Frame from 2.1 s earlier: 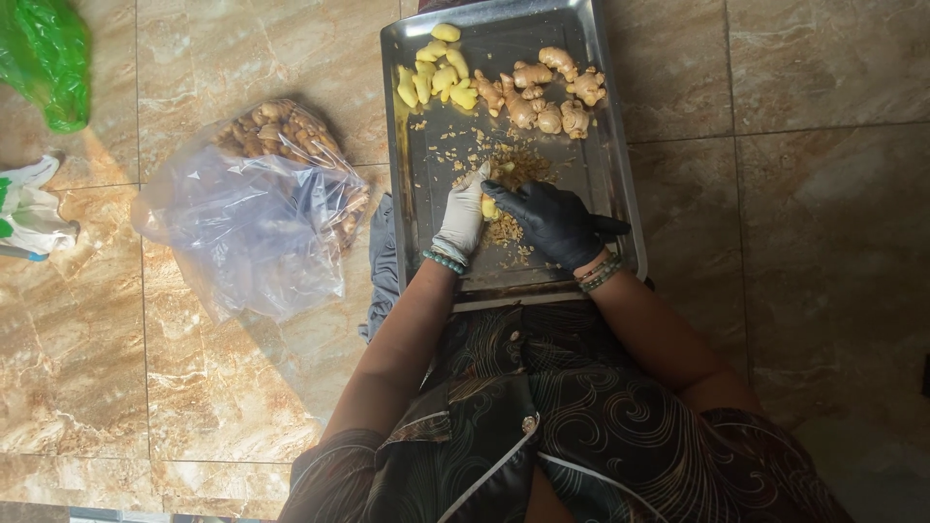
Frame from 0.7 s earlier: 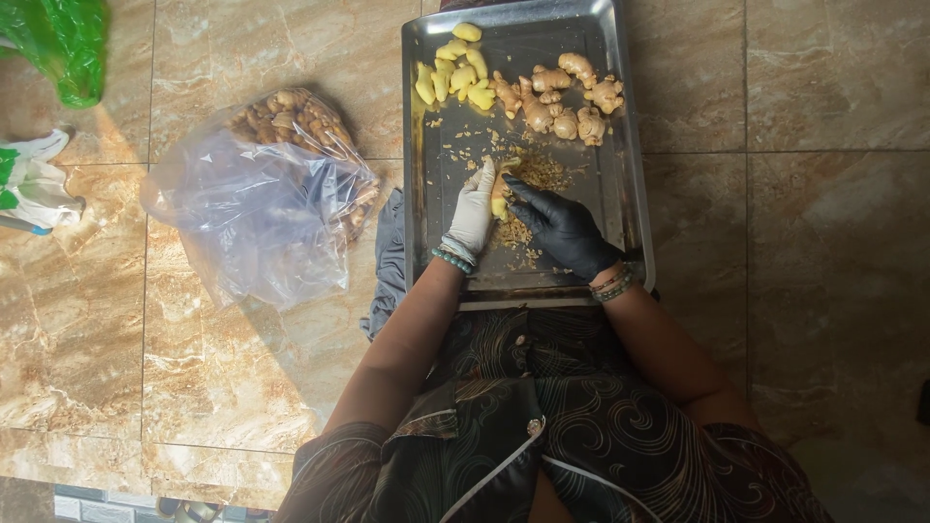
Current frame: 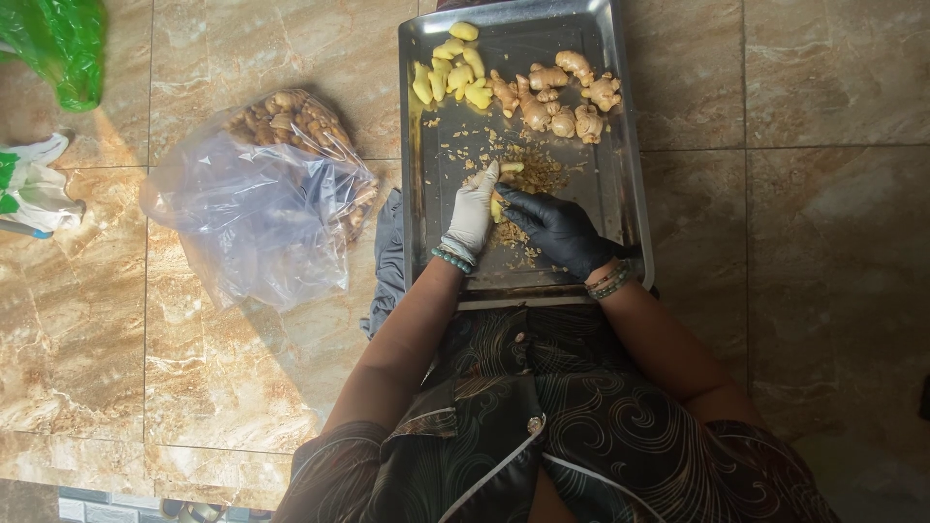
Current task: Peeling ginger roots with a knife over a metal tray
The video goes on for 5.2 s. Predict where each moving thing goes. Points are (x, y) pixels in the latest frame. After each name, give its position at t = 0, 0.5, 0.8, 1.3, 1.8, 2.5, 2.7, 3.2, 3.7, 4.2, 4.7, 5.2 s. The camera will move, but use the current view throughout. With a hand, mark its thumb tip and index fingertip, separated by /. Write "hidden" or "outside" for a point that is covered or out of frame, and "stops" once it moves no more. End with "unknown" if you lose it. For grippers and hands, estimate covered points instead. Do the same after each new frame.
left hand: (498, 166)/(508, 172) (501, 163)/(515, 166) (498, 170)/(514, 172) (495, 165)/(507, 167) (498, 166)/(510, 169) (497, 163)/(509, 167) (495, 167)/(507, 169) (491, 166)/(503, 167) (481, 160)/(498, 154) (488, 163)/(493, 150) stops
right hand: (505, 214)/(499, 193) (510, 208)/(502, 186) (511, 208)/(505, 195) (506, 214)/(501, 190) (510, 208)/(502, 193) (513, 215)/(506, 194) (510, 211)/(505, 197) (510, 214)/(504, 195) (522, 199)/(509, 181) (532, 191)/(525, 167) (515, 202)/(509, 178) (535, 194)/(523, 173)

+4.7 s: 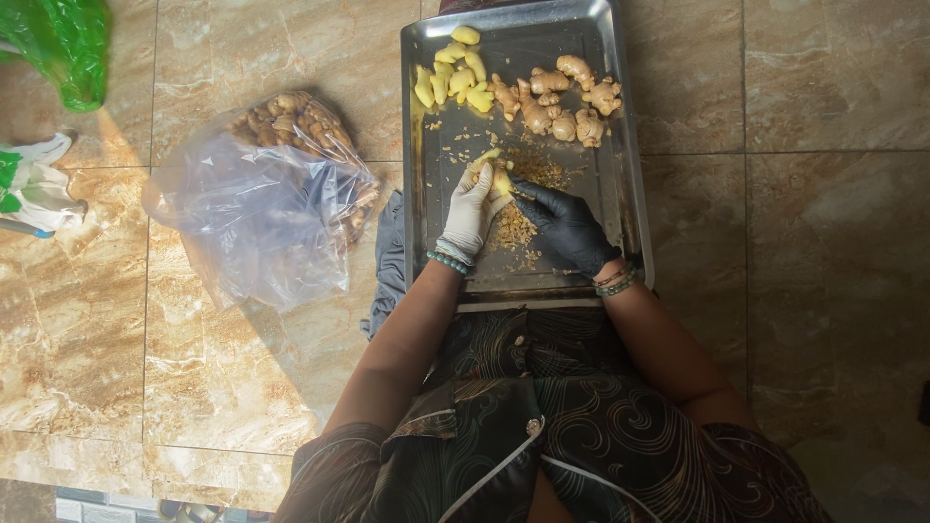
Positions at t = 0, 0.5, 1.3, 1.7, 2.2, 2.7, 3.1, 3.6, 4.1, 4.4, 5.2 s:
left hand: (484, 166)/(490, 154) (490, 165)/(493, 150) (494, 170)/(502, 167) (491, 172)/(501, 172) (491, 167)/(502, 170) (494, 166)/(504, 170) (492, 166)/(504, 168) (491, 170)/(500, 168) (491, 172)/(500, 169) (488, 171)/(498, 164) (496, 175)/(503, 172)
right hand: (516, 204)/(511, 180) (537, 196)/(525, 175) (513, 207)/(506, 192) (517, 200)/(510, 182) (512, 204)/(504, 188) (514, 204)/(505, 190) (506, 208)/(500, 189) (513, 202)/(507, 183) (513, 198)/(506, 183) (525, 202)/(520, 181) (515, 205)/(506, 187)

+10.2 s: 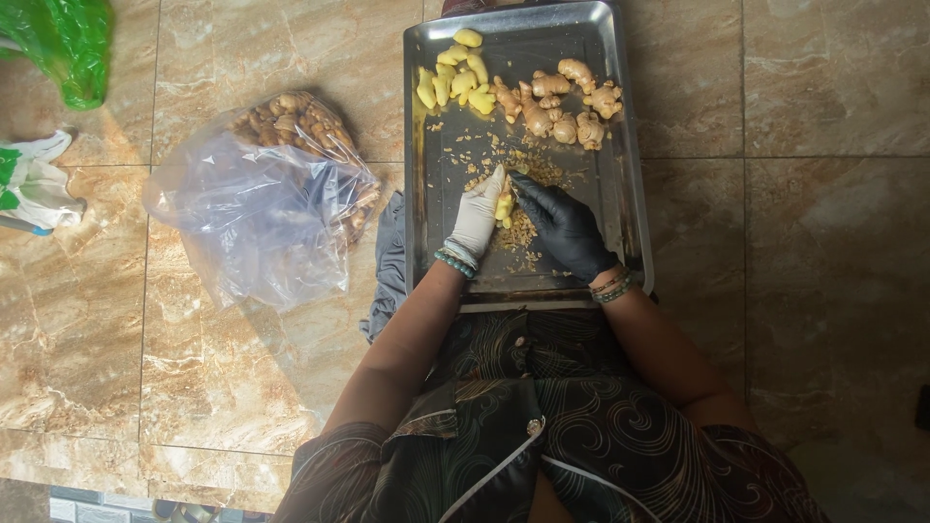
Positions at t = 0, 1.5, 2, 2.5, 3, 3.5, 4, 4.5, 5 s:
left hand: (502, 166)/(511, 187) (493, 166)/(504, 170) (492, 168)/(499, 174) (484, 165)/(501, 176) (492, 167)/(502, 174) (494, 168)/(502, 172) (494, 167)/(505, 173) (495, 168)/(510, 177) (482, 163)/(504, 170)
right hand: (520, 201)/(511, 178) (512, 217)/(507, 192) (511, 214)/(505, 204) (523, 206)/(517, 190) (514, 214)/(507, 200) (509, 218)/(503, 197) (514, 210)/(510, 202) (510, 213)/(503, 198) (525, 208)/(519, 184)

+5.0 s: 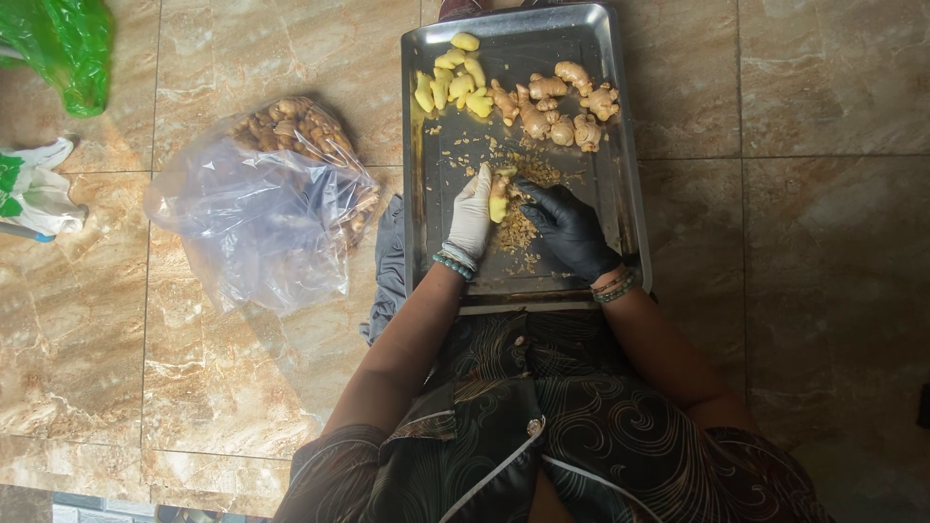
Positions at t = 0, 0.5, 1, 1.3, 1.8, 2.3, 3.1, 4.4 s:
partly peeled ginger root: (498, 193) (498, 195) (499, 198) (504, 202) (500, 202) (501, 205) (472, 204) (550, 183)
black-handled knife: (567, 225) (566, 230) (566, 230) (568, 228) (569, 233) (568, 233) (546, 224) (604, 228)
left hand: (483, 164)/(504, 171) (487, 166)/(505, 168) (495, 164)/(506, 179) (499, 169)/(508, 178) (499, 170)/(506, 183) (503, 174)/(508, 184) (463, 172)/(472, 193) (537, 146)/(559, 162)
right hand: (525, 208)/(519, 185) (511, 219)/(502, 195) (512, 218)/(504, 207) (521, 208)/(513, 192) (514, 226)/(510, 186) (512, 224)/(507, 187) (491, 224)/(480, 197) (565, 212)/(568, 169)

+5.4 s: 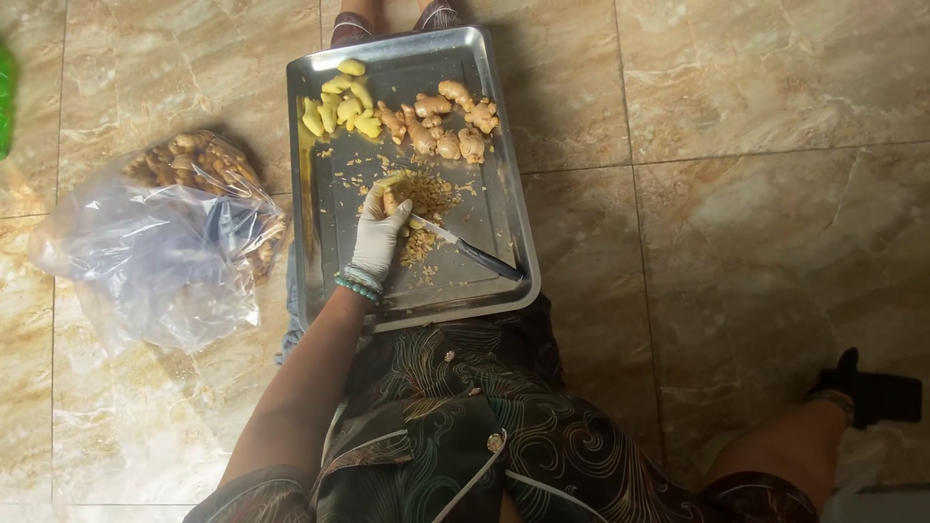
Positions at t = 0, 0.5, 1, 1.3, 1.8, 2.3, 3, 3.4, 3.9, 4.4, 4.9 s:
black smartphone: (879, 397) (898, 376) (893, 319) (855, 332) (851, 323) (852, 303) (844, 294) (843, 300) (825, 305) stops
left hand: (405, 203)/(394, 181) (393, 194)/(380, 171) (380, 201)/(369, 178) (387, 209)/(379, 187) (406, 204)/(397, 183) stops
right hand: (882, 301)/outside (818, 284)/(898, 306) (832, 269)/(915, 297) (806, 287)/(880, 319) (792, 323)/(865, 359) (799, 312)/(851, 332) (787, 302)/(862, 327) (785, 303)/(851, 334) (814, 360)/(823, 346) (765, 335)/(792, 326) (784, 327)/(832, 348)

